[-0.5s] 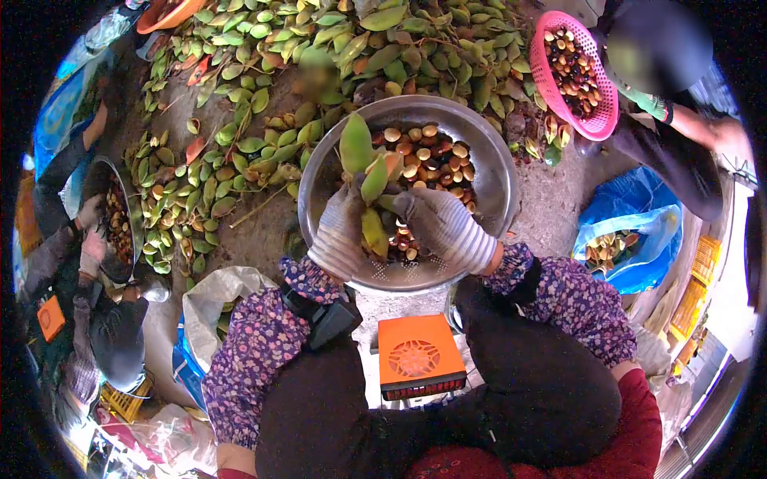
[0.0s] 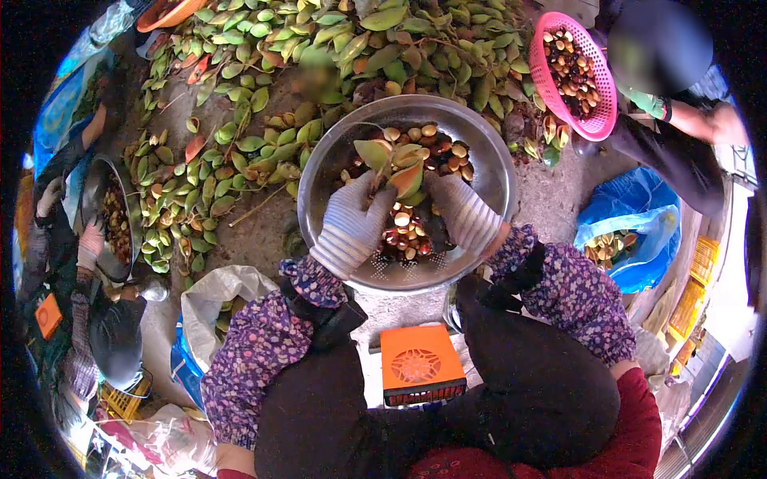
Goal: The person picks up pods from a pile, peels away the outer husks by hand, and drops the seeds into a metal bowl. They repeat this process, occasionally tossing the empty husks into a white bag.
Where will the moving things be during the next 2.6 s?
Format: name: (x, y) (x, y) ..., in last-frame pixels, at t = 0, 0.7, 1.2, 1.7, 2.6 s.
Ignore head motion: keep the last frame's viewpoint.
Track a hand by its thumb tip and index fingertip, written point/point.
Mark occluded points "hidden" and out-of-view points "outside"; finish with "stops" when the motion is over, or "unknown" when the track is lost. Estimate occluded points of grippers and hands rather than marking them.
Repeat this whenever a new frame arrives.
bunch of green pods: (391, 165) (383, 159) (381, 162) (180, 319) hidden
left hand: (393, 189)/(389, 180) (393, 183)/(396, 165) (384, 181)/(389, 171) (172, 333)/(183, 295) (303, 258)/(348, 256)
right hand: (417, 187)/(408, 196) (406, 180)/(402, 183) (404, 195)/(403, 179) (428, 203)/(421, 192) (330, 264)/(312, 273)

